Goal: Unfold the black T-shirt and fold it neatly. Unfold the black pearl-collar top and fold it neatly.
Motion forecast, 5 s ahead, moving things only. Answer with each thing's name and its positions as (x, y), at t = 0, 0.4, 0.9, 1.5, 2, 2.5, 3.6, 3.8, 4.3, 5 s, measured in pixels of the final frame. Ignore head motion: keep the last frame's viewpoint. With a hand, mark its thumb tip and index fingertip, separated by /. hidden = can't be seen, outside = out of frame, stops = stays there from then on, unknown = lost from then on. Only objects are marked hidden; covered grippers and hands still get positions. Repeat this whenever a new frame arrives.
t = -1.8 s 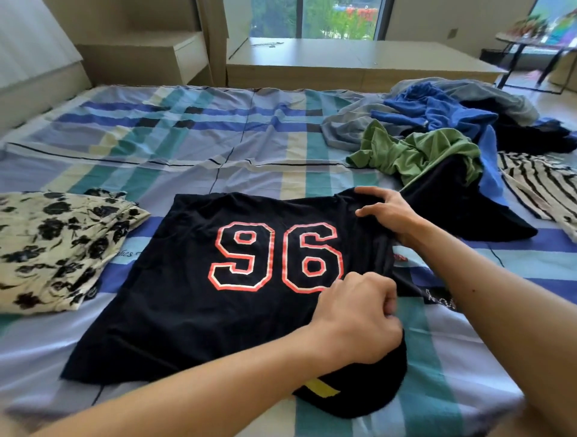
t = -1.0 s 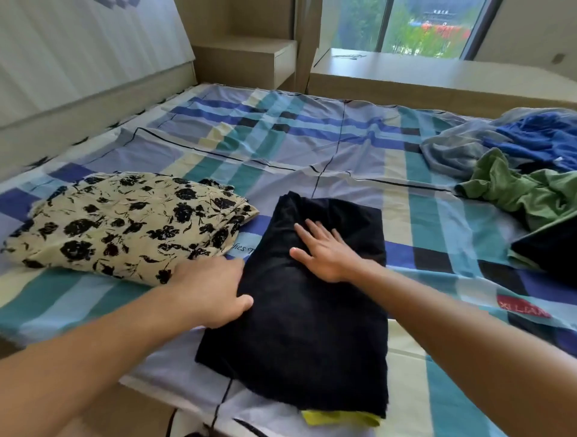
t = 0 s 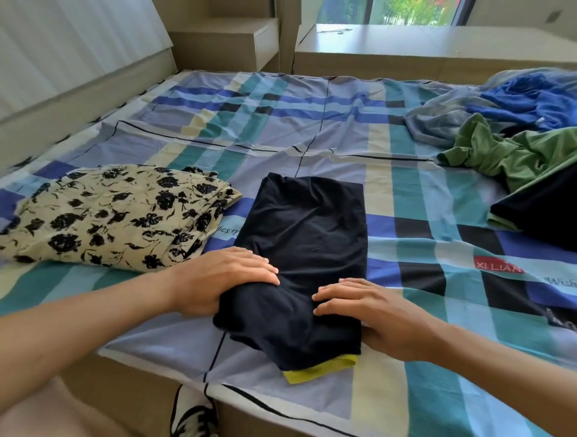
black T-shirt with number 96: (302, 270) (314, 255) (306, 230) (294, 234) (294, 240) (203, 189) (85, 198) (100, 192) (239, 163) (239, 163)
black pearl-collar top: (543, 207) (543, 207) (543, 207) (543, 207) (543, 207) (543, 207) (543, 207) (543, 207) (543, 207) (559, 218)
left hand: (237, 295)/(280, 279) (258, 263)/(262, 265) (280, 225)/(267, 220) (299, 239)/(289, 210) (281, 239)/(242, 232) (247, 191)/(233, 183) (126, 211)/(128, 188) (139, 197)/(125, 172) (365, 211)/(343, 185) (392, 241)/(380, 212)
right hand: (358, 321)/(313, 311) (371, 277)/(362, 269) (339, 211)/(348, 207) (309, 235)/(314, 210) (336, 237)/(362, 201) (310, 205)/(306, 173) (127, 213)/(155, 189) (134, 204)/(157, 179) (403, 196)/(426, 158) (571, 228)/outside

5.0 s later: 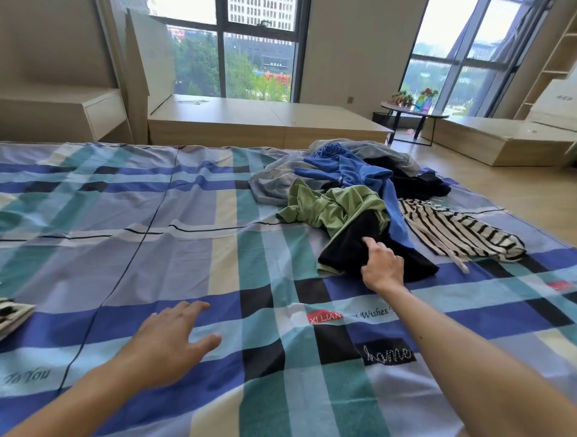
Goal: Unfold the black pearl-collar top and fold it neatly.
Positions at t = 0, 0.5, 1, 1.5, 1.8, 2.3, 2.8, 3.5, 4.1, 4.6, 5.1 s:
black pearl-collar top: (370, 250) (303, 298) (242, 382) (240, 356) (218, 331) (231, 330) (261, 320) (221, 354) (235, 337) (247, 317) (230, 326)
light green garment: (334, 207) (315, 237) (282, 286) (325, 227) (435, 232) (444, 261) stops
left hand: (221, 328)/(211, 294) (219, 273)/(239, 303) (224, 344)/(254, 309) (219, 350)/(221, 329) (182, 314)/(174, 304) (199, 319)/(194, 311) (266, 396)/(286, 356) (166, 269)/(191, 276) (198, 281)/(198, 268) (161, 236)/(175, 236) (124, 237)/(141, 223)
right hand: (369, 264)/(367, 236) (273, 266)/(261, 278) (272, 316)/(262, 272) (397, 208)/(395, 192) (483, 223)/(494, 237) (364, 229)/(388, 243) (273, 286)/(309, 249) (249, 310)/(227, 287) (248, 259)/(251, 268) (300, 247)/(295, 221) (318, 245)/(320, 253)

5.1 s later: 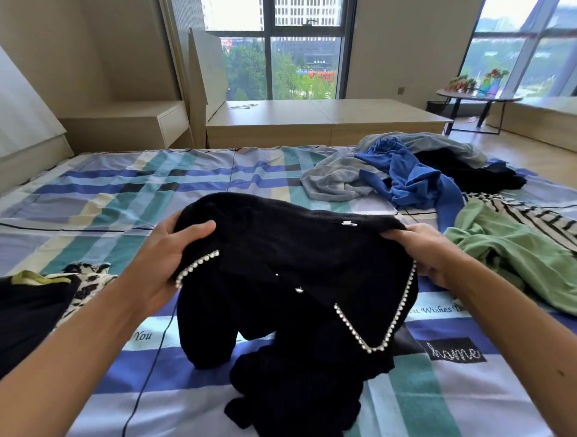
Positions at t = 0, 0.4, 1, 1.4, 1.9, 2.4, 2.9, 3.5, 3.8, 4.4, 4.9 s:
black pearl-collar top: (298, 306) (295, 318) (300, 338) (312, 325) (298, 282) (265, 233) (256, 211) (240, 55) outside (245, 251) (256, 269)
left hand: (215, 223)/(226, 213) (183, 247)/(179, 246) (250, 285)/(240, 292) (263, 308)/(259, 290) (211, 135)/(214, 147) (170, 111)/(150, 71) (104, 26)/(112, 26) outside unknown
right hand: (377, 237)/(378, 245) (386, 237)/(402, 241) (379, 229)/(378, 232) (411, 186)/(412, 191) (398, 182)/(391, 183) (392, 103)/(392, 103) (394, 130)/(349, 86) outside unknown

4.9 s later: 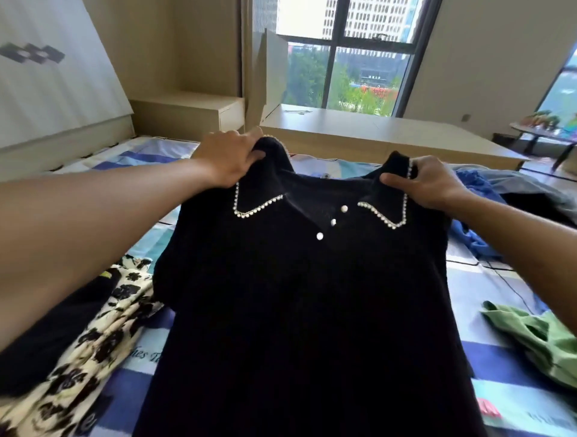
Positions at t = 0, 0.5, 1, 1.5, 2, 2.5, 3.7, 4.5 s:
black pearl-collar top: (311, 306) (310, 353) (309, 350) (306, 340) (294, 341) (315, 351) (311, 352) (288, 369)
left hand: (263, 148)/(252, 139) (329, 282)/(319, 256) (408, 290)/(393, 265) (424, 300)/(406, 269) (438, 326)/(399, 279) (346, 234)/(349, 263) (355, 253)/(347, 240) (238, 251)/(226, 239)
right hand: (379, 175)/(395, 184) (415, 274)/(441, 268) (448, 265)/(446, 256) (456, 300)/(465, 302) (444, 298)/(453, 296) (396, 262)/(399, 244) (394, 301)/(400, 296) (317, 306)/(330, 274)

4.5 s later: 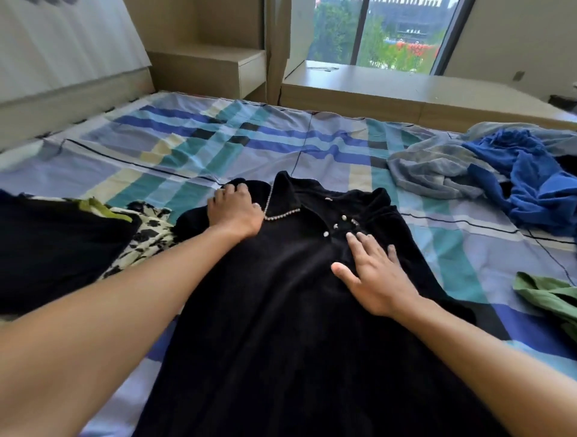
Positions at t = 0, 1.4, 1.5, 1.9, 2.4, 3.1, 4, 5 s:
black pearl-collar top: (302, 320) (299, 290) (299, 291) (305, 290) (310, 297) (320, 297) (330, 326) (335, 365)
left hand: (255, 204)/(243, 192) (229, 203)/(211, 184) (228, 214)/(214, 220) (230, 180)/(225, 179) (275, 240)/(271, 212) (285, 221)/(280, 172) (277, 192)/(279, 181) (255, 371)/(280, 321)
right hand: (334, 261)/(350, 230) (222, 257)/(228, 228) (221, 255)/(229, 226) (224, 234)/(234, 217) (275, 237)/(297, 206) (370, 236)/(373, 184) (406, 224)/(409, 207) (430, 432)/(439, 402)

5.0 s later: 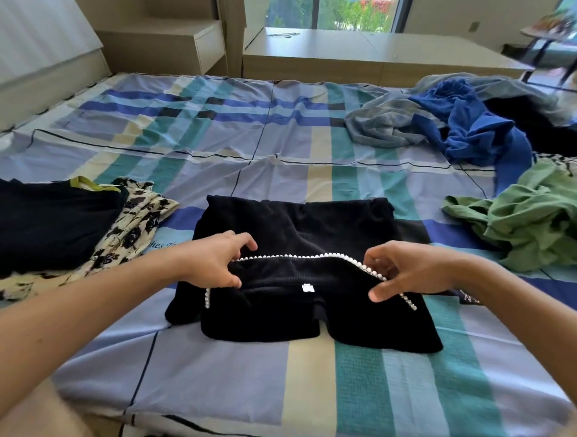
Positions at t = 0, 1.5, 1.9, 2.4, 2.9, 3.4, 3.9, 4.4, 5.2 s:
black pearl-collar top: (302, 270) (298, 267) (293, 268) (247, 270) (254, 270) (256, 269) (237, 253) (16, 184) (35, 230)
left hand: (243, 284)/(259, 250) (422, 316)/(424, 272) (423, 286)/(402, 261) (190, 267)/(185, 255) (245, 265)/(224, 232) (238, 235)/(213, 235) (215, 226)/(206, 202) outside (20, 223)/(22, 195)
right hand: (368, 299)/(375, 281) (368, 234)/(383, 236) (369, 222)/(385, 194) (234, 186)/(234, 156) (259, 242)/(261, 215) (270, 248)/(285, 221) (256, 247)/(255, 206) (18, 139)/outside outside/(56, 192)

